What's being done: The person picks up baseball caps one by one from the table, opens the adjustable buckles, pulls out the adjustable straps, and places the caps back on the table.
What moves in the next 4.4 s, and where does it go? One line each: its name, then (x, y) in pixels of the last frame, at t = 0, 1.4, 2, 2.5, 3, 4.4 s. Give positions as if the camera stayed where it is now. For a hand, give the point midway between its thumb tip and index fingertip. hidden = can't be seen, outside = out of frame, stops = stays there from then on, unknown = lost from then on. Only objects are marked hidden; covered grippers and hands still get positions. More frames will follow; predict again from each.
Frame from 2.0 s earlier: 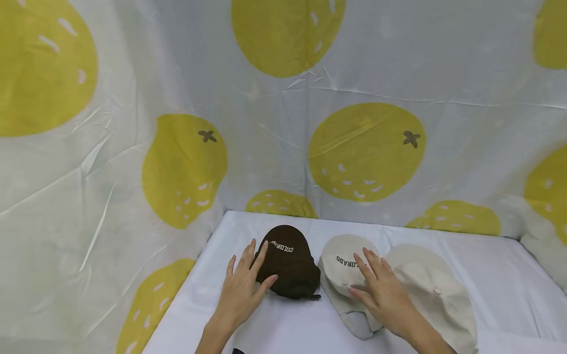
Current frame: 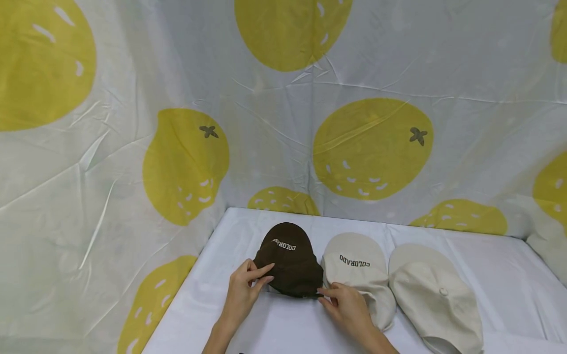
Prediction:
dark brown baseball cap: (289, 261) (289, 261) (290, 266) (290, 276) (289, 272) (286, 258)
left hand: (267, 273) (268, 271) (268, 258) (268, 254) (267, 250) (297, 273)
right hand: (312, 297) (314, 300) (317, 301) (323, 297) (330, 286) (322, 267)

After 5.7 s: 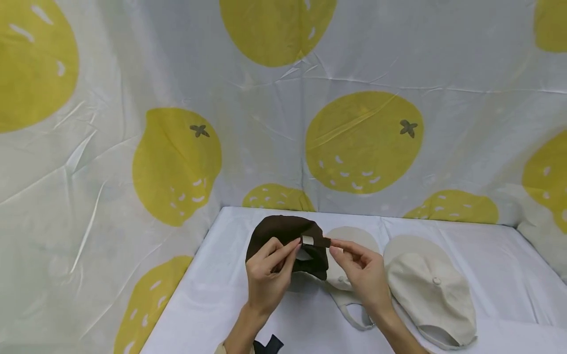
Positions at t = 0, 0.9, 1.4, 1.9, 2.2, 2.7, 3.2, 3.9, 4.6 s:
dark brown baseball cap: (287, 246) (293, 252) (291, 251) (293, 252) (296, 253) stops
left hand: (295, 246) (294, 240) (289, 244) (296, 240) (299, 238) (304, 235) (309, 236) (311, 238) (305, 237)
right hand: (323, 247) (318, 250) stops

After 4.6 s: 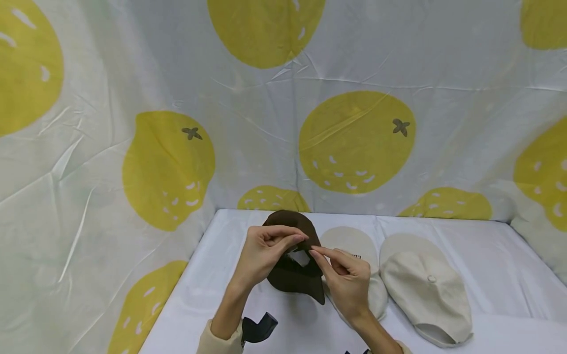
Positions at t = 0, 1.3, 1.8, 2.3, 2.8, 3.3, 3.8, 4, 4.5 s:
left hand: (298, 239) (283, 234) (266, 228) (268, 230) (274, 234) (278, 237) (283, 242) (283, 243) (283, 238)
right hand: (308, 254) (308, 254) (307, 255) (307, 256) (307, 256) (306, 256) (299, 260) (297, 259) (306, 253)

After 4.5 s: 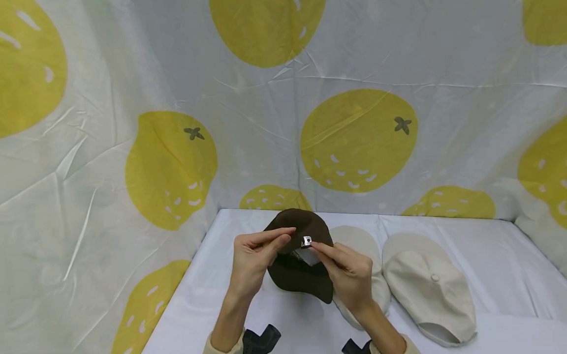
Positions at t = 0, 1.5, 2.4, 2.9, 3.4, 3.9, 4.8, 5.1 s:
dark brown baseball cap: (299, 254) (304, 251) (305, 253) (303, 254) (304, 254) (304, 254) (315, 257) (315, 259)
left hand: (285, 236) (304, 239) (305, 241) (303, 241) (306, 242) (307, 243) (286, 237) (280, 241)
right hand: (308, 252) (318, 242) (319, 243) (318, 246) (319, 246) (323, 244) (341, 230) (340, 231)

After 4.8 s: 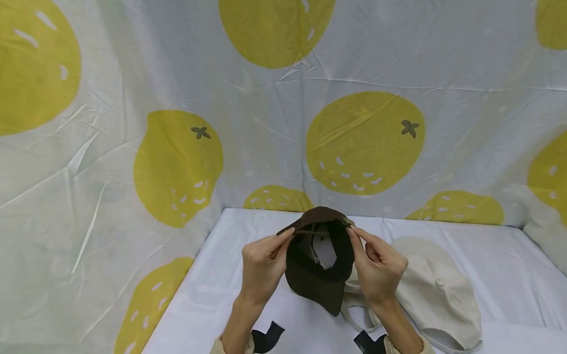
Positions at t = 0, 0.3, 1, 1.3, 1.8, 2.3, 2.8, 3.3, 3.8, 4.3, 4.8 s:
dark brown baseball cap: (318, 258) (318, 260) (313, 260) (312, 261) (312, 262) (310, 262) (309, 263) (309, 265) (307, 267) stops
left hand: (289, 237) (284, 241) (280, 244) (280, 246) (280, 253) (272, 239) (273, 238) (274, 240) (275, 238) (278, 237) (281, 238)
right hand: (345, 231) (344, 232) (334, 241) (333, 243) (331, 248) (332, 253) (335, 265) (342, 272) (345, 279) (349, 288) (353, 298)

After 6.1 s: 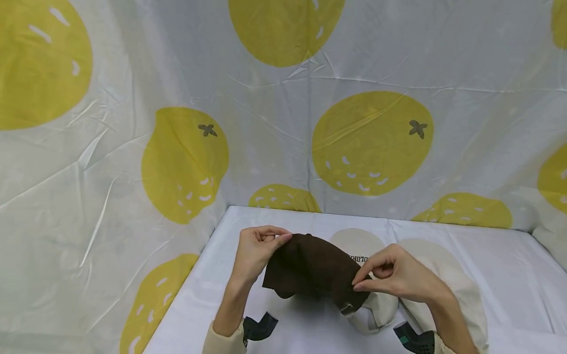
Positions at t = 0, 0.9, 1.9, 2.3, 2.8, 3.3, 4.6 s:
dark brown baseball cap: (314, 270) (310, 280) (290, 248) (289, 242) (288, 261) stops
left hand: (286, 238) (290, 242) (269, 216) (267, 217) (262, 242) (262, 255) (333, 269)
right hand: (351, 289) (315, 257) (293, 224) (289, 219) (284, 244) (283, 258) (356, 268)

